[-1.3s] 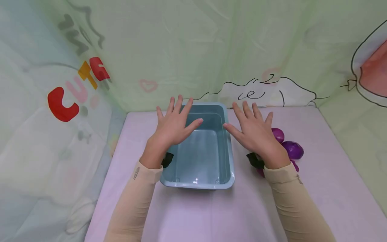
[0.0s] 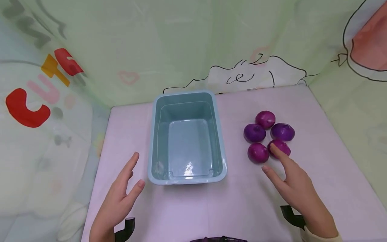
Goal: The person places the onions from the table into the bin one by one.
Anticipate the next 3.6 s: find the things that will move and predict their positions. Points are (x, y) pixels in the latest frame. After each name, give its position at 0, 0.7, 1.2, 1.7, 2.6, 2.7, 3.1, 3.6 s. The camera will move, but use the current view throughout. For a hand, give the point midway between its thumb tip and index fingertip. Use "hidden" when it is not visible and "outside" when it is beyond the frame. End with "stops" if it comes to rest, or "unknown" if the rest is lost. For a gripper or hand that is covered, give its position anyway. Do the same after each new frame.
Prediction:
magenta onion: (258, 153) (258, 153) (258, 153) (254, 152) (251, 156) (251, 156) (255, 153) (255, 139)
left hand: (150, 167) (162, 163) stops
right hand: (275, 157) (272, 154) (266, 153) (259, 149) (257, 154) (257, 154) (261, 150) (259, 135)

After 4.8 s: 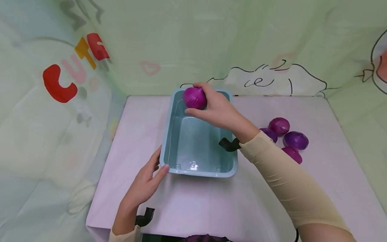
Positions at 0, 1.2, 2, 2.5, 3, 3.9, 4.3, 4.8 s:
magenta onion: (195, 98) (182, 120) (182, 122) (183, 123) (185, 124) (191, 127) stops
right hand: (199, 99) (191, 124) (192, 124) (192, 122) (192, 118) (197, 107) (209, 101) (233, 101)

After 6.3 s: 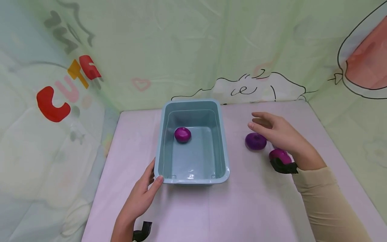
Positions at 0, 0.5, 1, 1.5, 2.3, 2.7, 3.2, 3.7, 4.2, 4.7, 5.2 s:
dark purple onion: (256, 141) (256, 141) (256, 141) (256, 141) (252, 141) (244, 144) (242, 143) (241, 144) (247, 134) (249, 128) (249, 124)
right hand: (259, 119) (261, 123) (262, 127) (264, 132) (258, 137) (252, 141) (251, 142) (250, 143) (254, 132) (257, 126) (256, 122)

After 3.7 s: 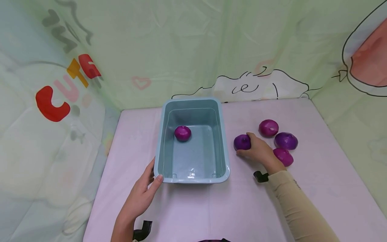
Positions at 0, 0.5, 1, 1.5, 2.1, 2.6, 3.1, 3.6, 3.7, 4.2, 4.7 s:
dark purple onion: (242, 143) (248, 133) (250, 127) (249, 123) (243, 115) (227, 106) (213, 106) (199, 107) (197, 107) (192, 110) (191, 113)
right hand: (251, 142) (255, 131) (258, 125) (257, 121) (250, 111) (234, 103) (221, 104) (207, 106) (205, 106) (201, 109) (200, 113)

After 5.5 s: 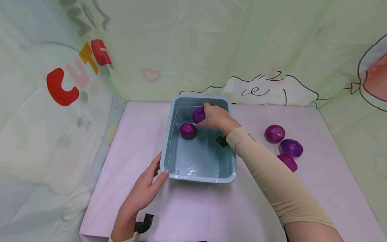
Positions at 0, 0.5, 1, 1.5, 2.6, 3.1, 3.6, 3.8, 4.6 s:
dark purple onion: (200, 116) (199, 119) (198, 122) (199, 123) (197, 128) (197, 129) (197, 129) (198, 129) (208, 131)
right hand: (209, 117) (209, 120) (209, 124) (209, 128) (208, 133) stops

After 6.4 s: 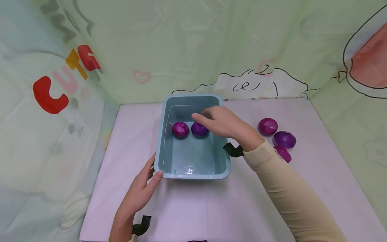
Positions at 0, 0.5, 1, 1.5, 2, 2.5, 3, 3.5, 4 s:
right hand: (206, 116) (215, 111) (228, 105) (236, 102) (245, 102) (254, 101) (261, 105) (270, 108) (277, 111)

